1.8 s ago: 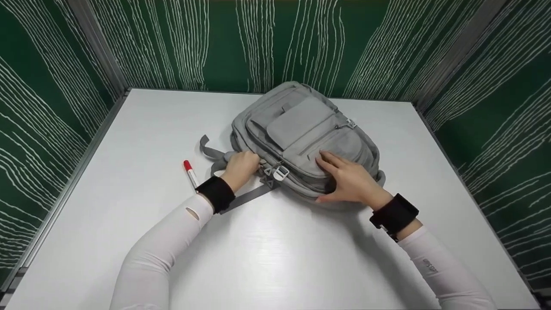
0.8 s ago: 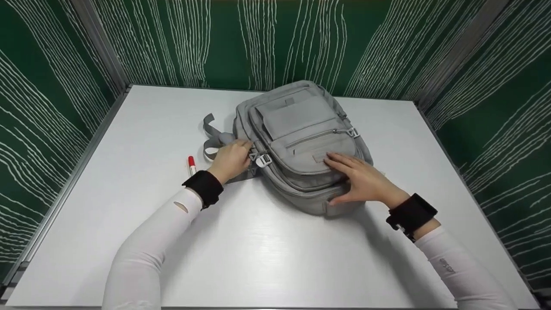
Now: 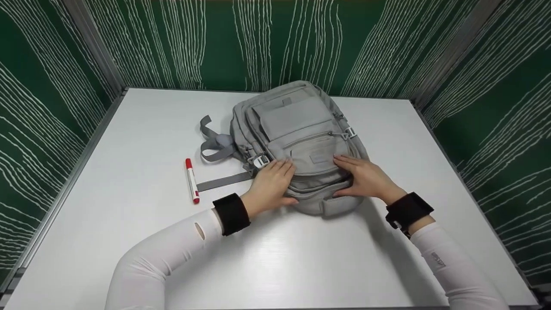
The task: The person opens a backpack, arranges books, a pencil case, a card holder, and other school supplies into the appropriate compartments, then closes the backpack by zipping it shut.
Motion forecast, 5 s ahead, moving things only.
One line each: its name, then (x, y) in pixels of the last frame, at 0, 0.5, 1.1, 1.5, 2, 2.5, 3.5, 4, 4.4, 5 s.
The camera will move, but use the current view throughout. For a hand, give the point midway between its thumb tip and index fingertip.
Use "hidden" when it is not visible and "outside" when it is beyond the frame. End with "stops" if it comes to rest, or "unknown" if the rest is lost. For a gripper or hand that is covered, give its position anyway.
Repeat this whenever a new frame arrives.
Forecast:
white marker with red cap: (192, 181) (192, 181) (192, 181) (192, 181) (190, 173) (190, 177) (235, 169) (251, 161) (263, 155) (263, 155)
left hand: (306, 182) (280, 172) (265, 166) (247, 170) (199, 183) (188, 190) (230, 180) (253, 170) (269, 160) (270, 162)
right hand: (346, 176) (326, 181) (316, 183) (316, 178) (321, 170) (322, 170) (328, 150) stops

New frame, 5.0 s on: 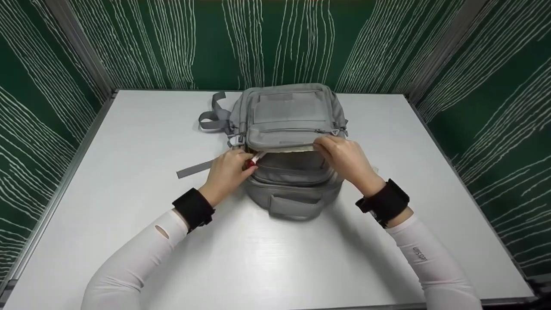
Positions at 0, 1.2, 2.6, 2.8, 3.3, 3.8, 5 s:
white marker with red cap: (257, 158) hidden hidden hidden hidden hidden (269, 147)
left hand: (265, 162) (269, 156) (277, 149) (276, 149) (276, 149) (277, 144) (276, 134)
right hand: (325, 145) (327, 148) (349, 154) (369, 159) (383, 170) (375, 167) (313, 140)

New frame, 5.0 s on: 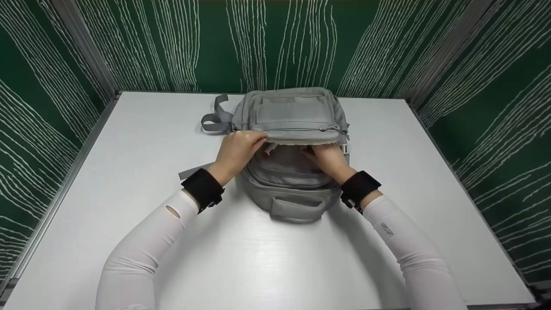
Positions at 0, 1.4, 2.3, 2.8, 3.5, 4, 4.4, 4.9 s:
left hand: (278, 136) (278, 157) (250, 133) (250, 138) (254, 158) (265, 175) stops
right hand: (315, 143) (337, 159) (335, 163) (335, 164) (334, 165) (335, 166) (341, 168) (338, 173)

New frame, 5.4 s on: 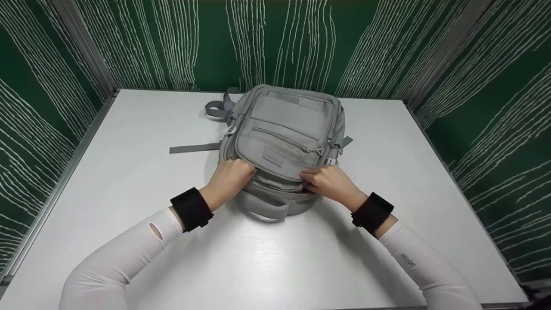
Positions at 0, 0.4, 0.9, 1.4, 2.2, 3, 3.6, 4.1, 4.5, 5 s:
gray backpack: (282, 149) (276, 146) (274, 146) (274, 145) (275, 145) (273, 146) (272, 144) (270, 144) (271, 144) (265, 145)
left hand: (259, 173) (262, 177) (262, 178) (261, 179) (258, 177) (252, 177) stops
right hand: (316, 181) (301, 185) (289, 182) (336, 144) (335, 150) (336, 167) (323, 179) (313, 180) (338, 173) (335, 176)

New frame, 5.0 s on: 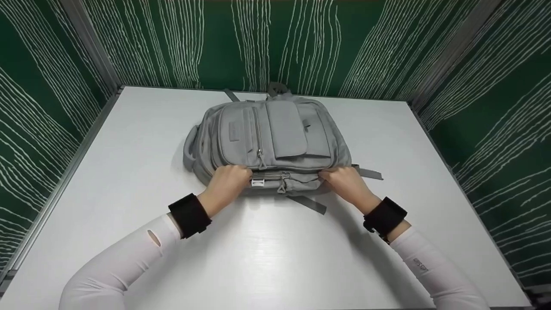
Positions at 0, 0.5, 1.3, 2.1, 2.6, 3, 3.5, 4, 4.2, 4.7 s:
left hand: (251, 177) (264, 176) (269, 175) (239, 160) (255, 176) (278, 190) (263, 166) (245, 145) (246, 147) unknown
right hand: (337, 177) (323, 183) (320, 185) (320, 184) (340, 170) (353, 156) (329, 158) (286, 192) (290, 188) unknown

